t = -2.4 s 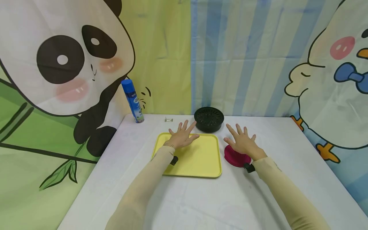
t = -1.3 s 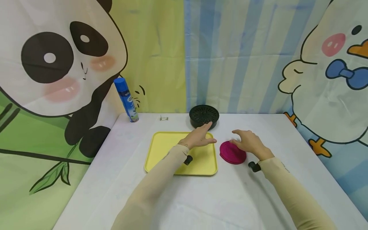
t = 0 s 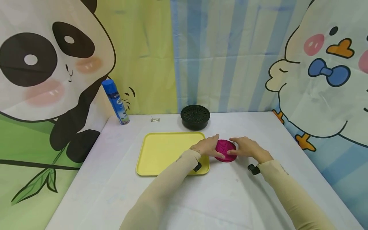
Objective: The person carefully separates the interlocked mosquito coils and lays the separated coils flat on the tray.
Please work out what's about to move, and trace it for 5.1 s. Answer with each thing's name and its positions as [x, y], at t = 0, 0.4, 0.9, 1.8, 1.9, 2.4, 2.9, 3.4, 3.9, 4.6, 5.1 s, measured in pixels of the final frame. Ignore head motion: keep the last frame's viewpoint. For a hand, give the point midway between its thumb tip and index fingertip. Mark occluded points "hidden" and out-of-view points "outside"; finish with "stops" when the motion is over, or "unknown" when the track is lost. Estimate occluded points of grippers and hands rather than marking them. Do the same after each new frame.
left hand: [221, 146] [221, 149] [222, 151] [223, 152] [223, 153] [222, 153] [223, 153] [225, 152] [225, 149] [224, 146] [223, 143]

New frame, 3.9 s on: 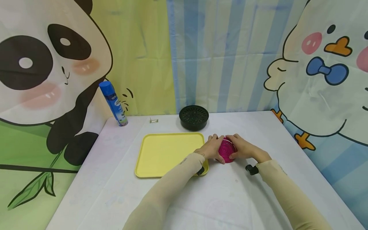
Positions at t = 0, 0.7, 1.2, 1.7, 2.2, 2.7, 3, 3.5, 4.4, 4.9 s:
magenta spiral mosquito coil: [227, 151] [226, 151] [226, 151] [225, 150] [225, 148] [224, 145] [224, 145] [224, 141] [224, 139] [223, 135]
magenta spiral mosquito coil: [227, 151] [227, 151] [226, 151] [226, 150] [226, 148] [225, 145] [225, 145] [225, 141] [224, 139] [223, 135]
left hand: [224, 150] [223, 147] [222, 144] [221, 141] [221, 138] [219, 135] [220, 135] [218, 134] [215, 133] [213, 131]
right hand: [226, 147] [230, 142] [230, 142] [230, 142] [232, 142] [232, 143] [234, 144] [234, 139] stops

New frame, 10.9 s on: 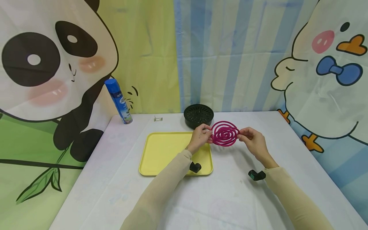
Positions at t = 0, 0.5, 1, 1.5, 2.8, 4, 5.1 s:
left hand: [211, 130] [212, 128] [213, 129] [216, 131] [216, 132] [219, 137] [220, 137]

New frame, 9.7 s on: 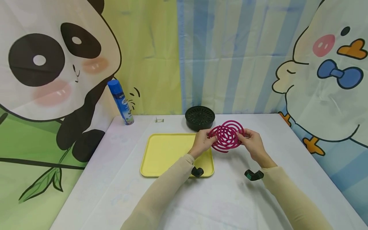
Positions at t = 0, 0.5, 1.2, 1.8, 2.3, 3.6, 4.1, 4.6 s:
magenta spiral mosquito coil: [223, 139] [222, 139] [221, 141] [218, 139] [217, 139] [216, 140] stops
magenta spiral mosquito coil: [231, 134] [230, 134] [231, 136] [234, 133] [234, 133] [236, 133] [237, 133] [240, 130]
left hand: [217, 135] [216, 136] [216, 137] [214, 136] [212, 135] [211, 138] stops
right hand: [236, 133] [236, 134] [235, 134] [237, 132] [237, 132] [240, 132] [240, 132] [245, 130]

